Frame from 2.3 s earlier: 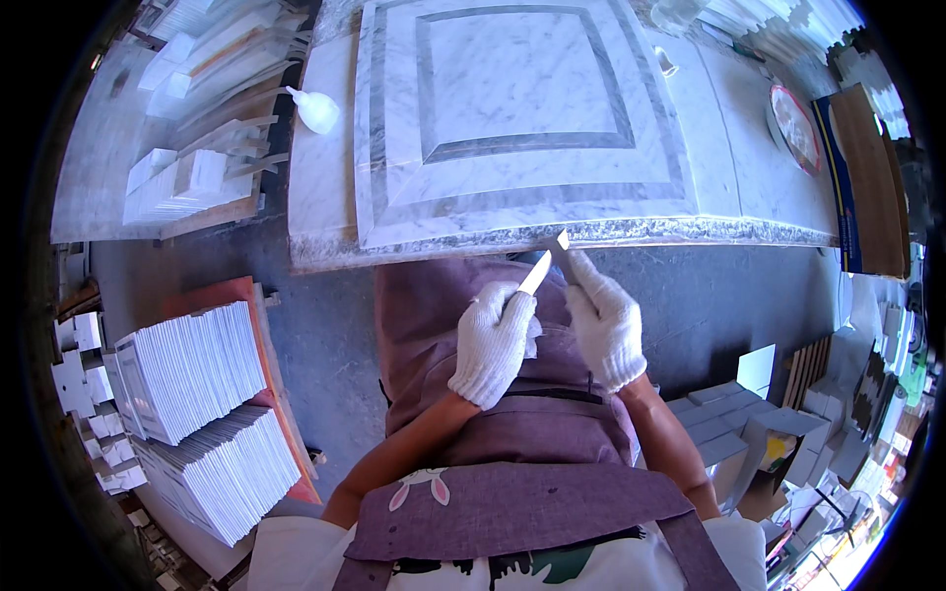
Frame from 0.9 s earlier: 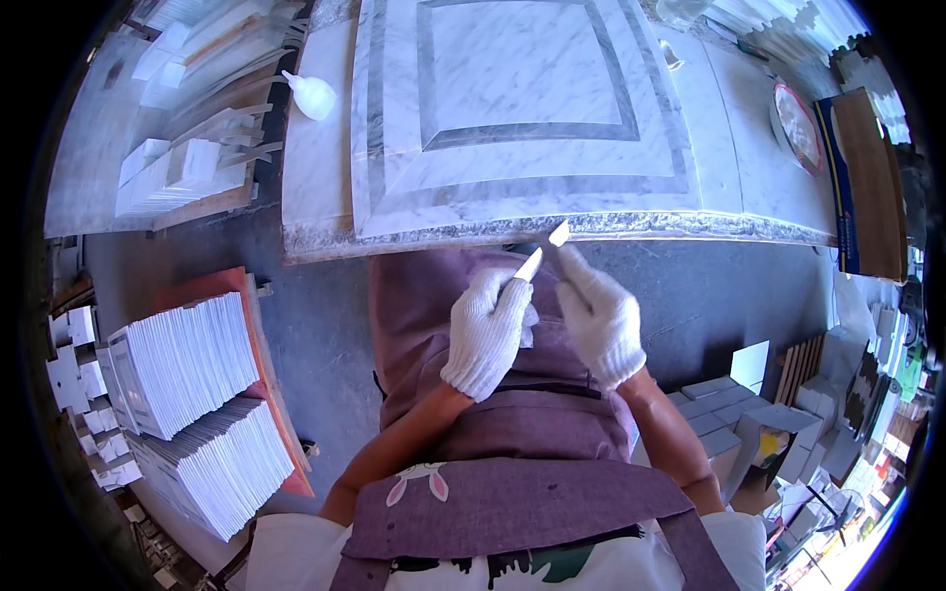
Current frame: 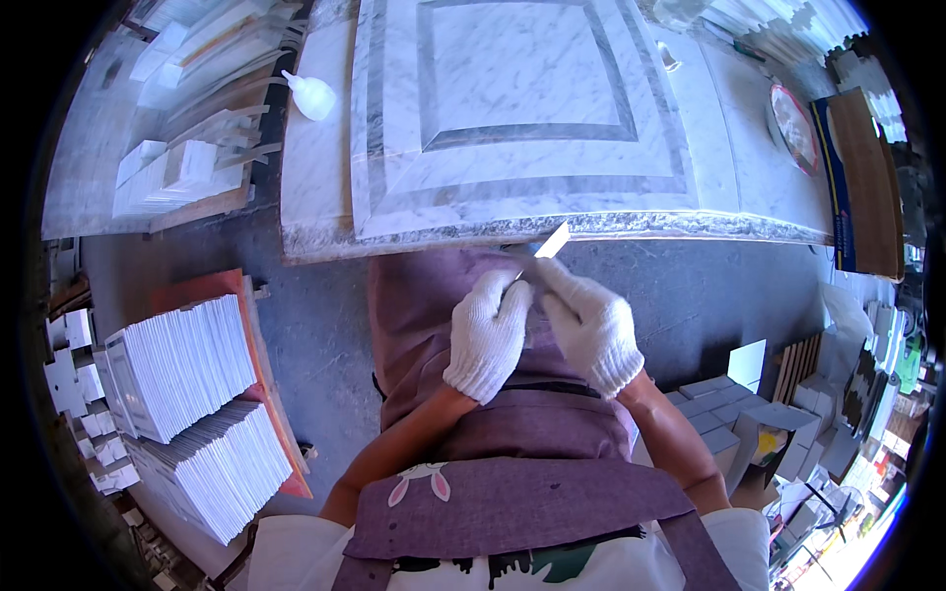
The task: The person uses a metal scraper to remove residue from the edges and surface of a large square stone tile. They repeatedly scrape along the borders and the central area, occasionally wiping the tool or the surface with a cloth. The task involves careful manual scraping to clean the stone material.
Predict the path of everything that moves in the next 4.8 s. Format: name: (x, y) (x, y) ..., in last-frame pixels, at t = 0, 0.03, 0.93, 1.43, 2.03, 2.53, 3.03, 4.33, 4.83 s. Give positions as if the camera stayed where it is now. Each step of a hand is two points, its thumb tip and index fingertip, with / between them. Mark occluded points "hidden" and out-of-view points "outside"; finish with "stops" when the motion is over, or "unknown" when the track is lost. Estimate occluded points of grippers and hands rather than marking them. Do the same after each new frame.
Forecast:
long metal scraper blade: (548, 247) (547, 248) (544, 249) (550, 245) (532, 251) (526, 271) (545, 260) (564, 272) (557, 267)
dark flat metal blade: (519, 254) (518, 266) (529, 252) (517, 257) (553, 226) (534, 253) (731, 187) (745, 155) (747, 158)
left hand: (524, 284)/(523, 283) (523, 284)/(521, 282) (523, 282)/(522, 282) (520, 277)/(520, 278) (502, 283)/(513, 262) (502, 283)/(507, 267) (513, 290)/(512, 268) (523, 293)/(526, 282) (520, 292)/(521, 280)
right hand: (553, 295)/(547, 258) (549, 301)/(541, 264) (561, 288)/(554, 253) (545, 292)/(538, 257) (586, 269)/(583, 228) (559, 298)/(556, 257) (744, 230)/(744, 200) (753, 178)/(755, 168) (725, 137)/(738, 115)

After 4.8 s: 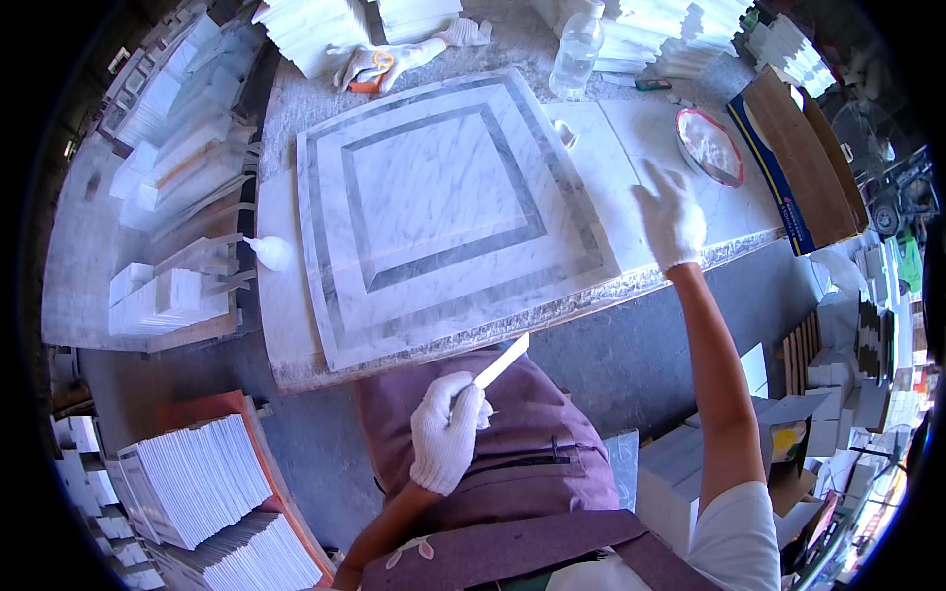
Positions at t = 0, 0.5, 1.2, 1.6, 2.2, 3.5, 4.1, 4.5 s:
long metal scraper blade: (501, 362) (508, 391) (485, 392) (478, 385) (478, 393) (480, 348) (513, 287) (445, 268)
small gray wedge-shaped pad: (566, 134) hidden hidden (363, 294) (376, 270) (642, 217) stops
left hand: (472, 391)/(473, 380) (481, 418)/(481, 407) (462, 419)/(461, 409) (452, 411)/(453, 403) (454, 418)/(454, 407) (451, 385)/(448, 371) (391, 319)/(368, 287) (401, 345)/(389, 317)
right hand: (638, 190)/(647, 162) (586, 126)/(589, 133) (399, 299)/(368, 299) (395, 294)/(368, 289) (409, 278)/(375, 273) (470, 387)/(460, 374) (516, 321)/(502, 327) (465, 304)/(451, 282)

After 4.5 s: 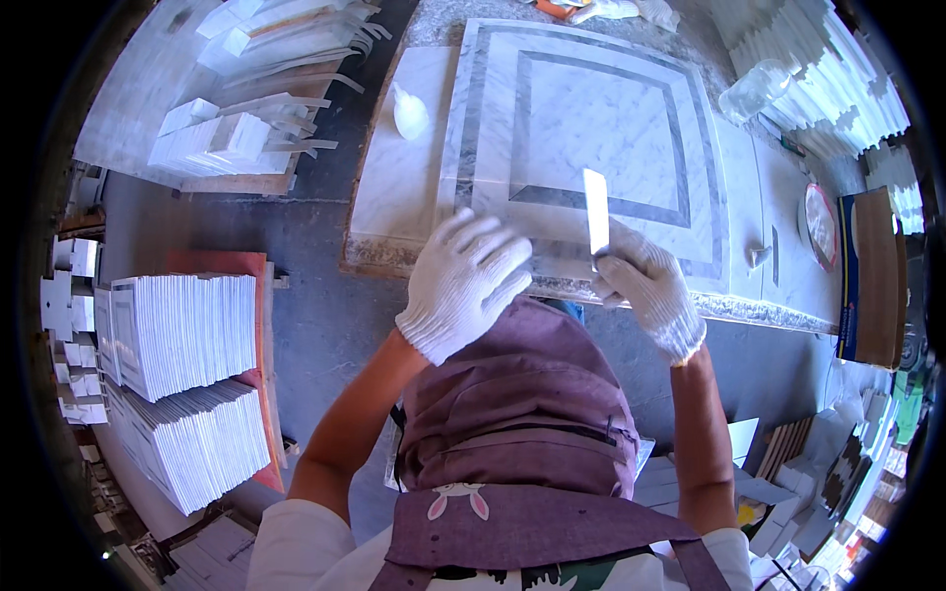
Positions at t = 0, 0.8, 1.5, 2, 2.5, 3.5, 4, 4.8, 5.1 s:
long metal scraper blade: (597, 214) (479, 193) (469, 200) (477, 188) (468, 198) (480, 188) (537, 389) (513, 379) (561, 362)
left hand: (518, 270)/(516, 236) (448, 247)/(444, 223) unknown
right hand: (606, 257)/(593, 229) (530, 208)/(518, 193) (523, 209)/(511, 198) (527, 200)/(516, 191) (518, 208)/(506, 197) (525, 200)/(514, 189) (558, 401)/(543, 390) (545, 396)/(528, 380) (585, 375)/(574, 361)

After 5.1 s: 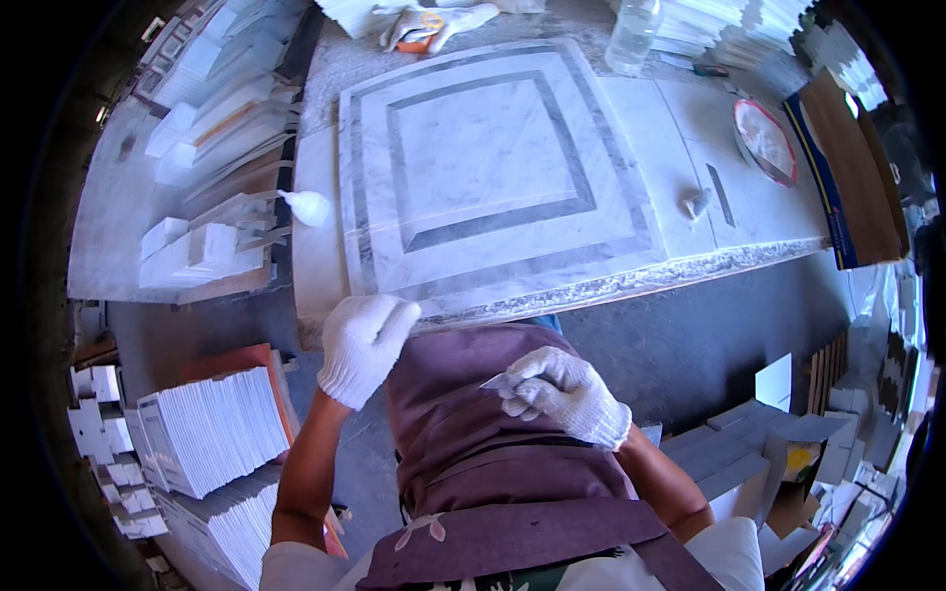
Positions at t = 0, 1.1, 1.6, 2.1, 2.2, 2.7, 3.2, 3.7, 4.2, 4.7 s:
long metal scraper blade: (497, 383) (392, 325) (449, 351) (504, 374) (501, 384) (491, 376) (531, 359) (584, 345) (566, 329) (558, 359)
white squeeze bottle: (309, 207) (309, 207) (309, 207) (315, 200) (314, 202) (347, 256) (444, 273) (464, 259) (437, 265) (462, 277)
left hand: (408, 306)/(400, 299) (359, 307)/(347, 283) (325, 285)/(307, 269) (341, 203)/(307, 194) (334, 203)/(316, 197) (366, 256)/(359, 243) (462, 285)/(458, 270) (476, 280)/(477, 265) (446, 289)/(447, 267) (472, 310)/(478, 288)
right hand: (524, 389)/(510, 378) (432, 311)/(428, 297) (457, 359)/(446, 341) (530, 404)/(514, 384) (526, 404)/(510, 390) (523, 390)/(510, 374) (554, 385)/(534, 364) (591, 363)/(577, 360) (587, 342)/(579, 329) (579, 360)/(575, 343)

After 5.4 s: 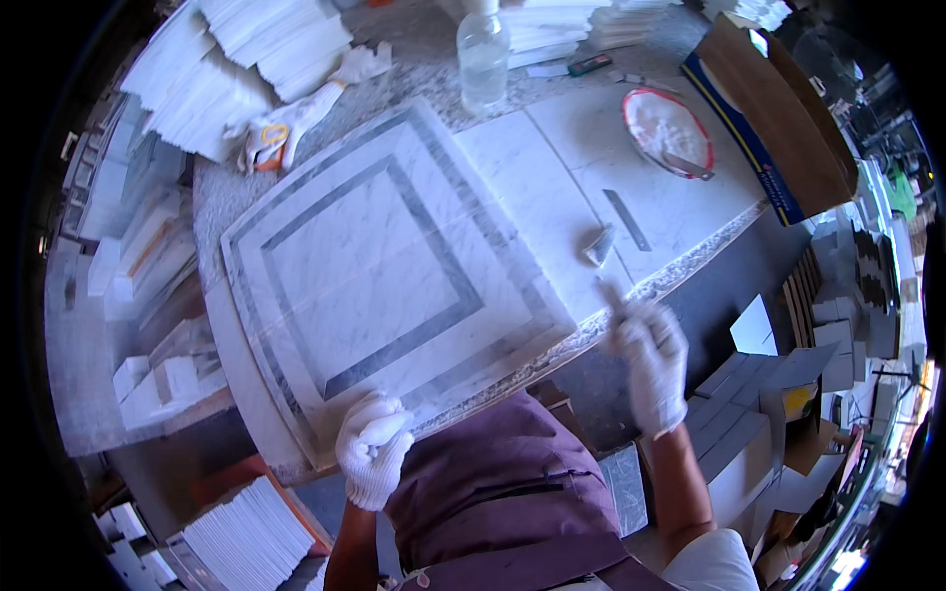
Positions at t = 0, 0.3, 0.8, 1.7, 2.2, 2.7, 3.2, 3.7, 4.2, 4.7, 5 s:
long metal scraper blade: (610, 297) (688, 180) (652, 145) (645, 195) (570, 309) (564, 309) (606, 301) (588, 351) (565, 330) (545, 317) (544, 314)
white squeeze bottle: (383, 427) (385, 424) (386, 419) (388, 415) (393, 412) (393, 413) (392, 413) (488, 369) (481, 364) stops
left hand: (405, 435)/(398, 419) (405, 427)/(401, 417) (405, 421)/(398, 410) (410, 416)/(401, 404) (416, 411)/(400, 396) (417, 410)/(399, 394) (416, 412)/(399, 394) (502, 376)/(495, 358) (505, 375)/(488, 350) stops
right hand: (623, 327)/(617, 314) (709, 207)/(706, 195) (668, 151)/(666, 149) (671, 212)/(662, 201) (598, 323)/(593, 305) (596, 323)/(592, 307) (614, 336)/(604, 317) (600, 391)/(590, 354) (580, 359)/(578, 323) (568, 344)/(562, 313) (569, 343)/(561, 317)

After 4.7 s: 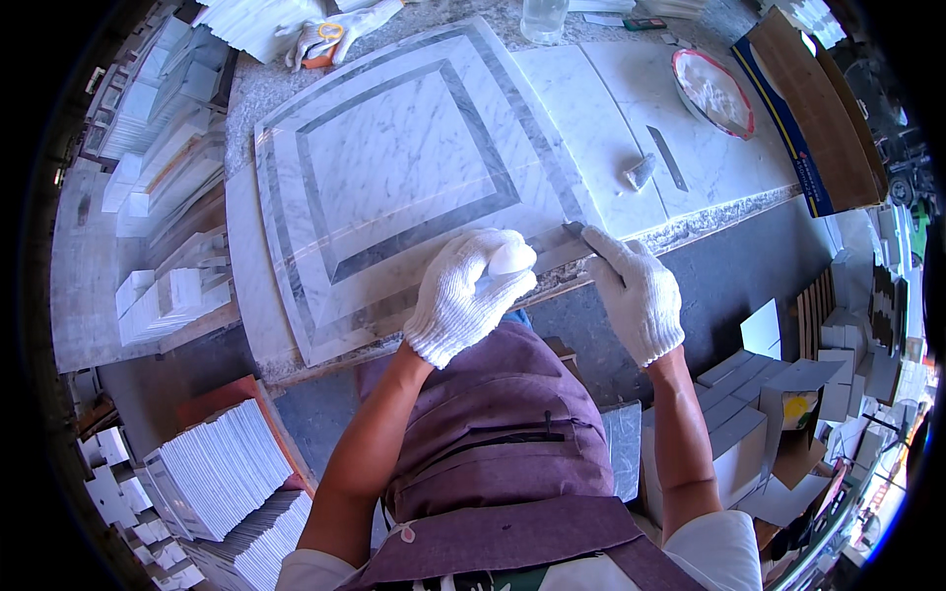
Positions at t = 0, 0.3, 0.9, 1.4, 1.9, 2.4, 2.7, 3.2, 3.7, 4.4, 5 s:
long metal scraper blade: (578, 232) (577, 230) (579, 225) (589, 229) (597, 266) (567, 317) (564, 319) (599, 283) (701, 100) (657, 161) (605, 226)
white squeeze bottle: (510, 259) (509, 258) (509, 257) (507, 258) (490, 244) (515, 201) (515, 207) (515, 202) (498, 203) (501, 204) (503, 187)
left hand: (529, 282)/(516, 250) (530, 280)/(517, 251) (527, 279)/(516, 251) (526, 279)/(515, 252) (510, 264)/(499, 236) (500, 216)/(509, 174) (495, 212)/(512, 179) (492, 214)/(510, 177) (488, 218)/(490, 179) (491, 221)/(490, 178) (493, 202)/(487, 165)
right hand: (598, 263)/(595, 233) (599, 264)/(593, 237) (602, 257)/(594, 229) (610, 261)/(602, 234) (621, 298)/(614, 271) (580, 357)/(582, 324) (577, 357)/(579, 325) (605, 323)/(612, 291) (719, 113)/(714, 103) (701, 94)/(696, 87) (622, 250)/(620, 223)

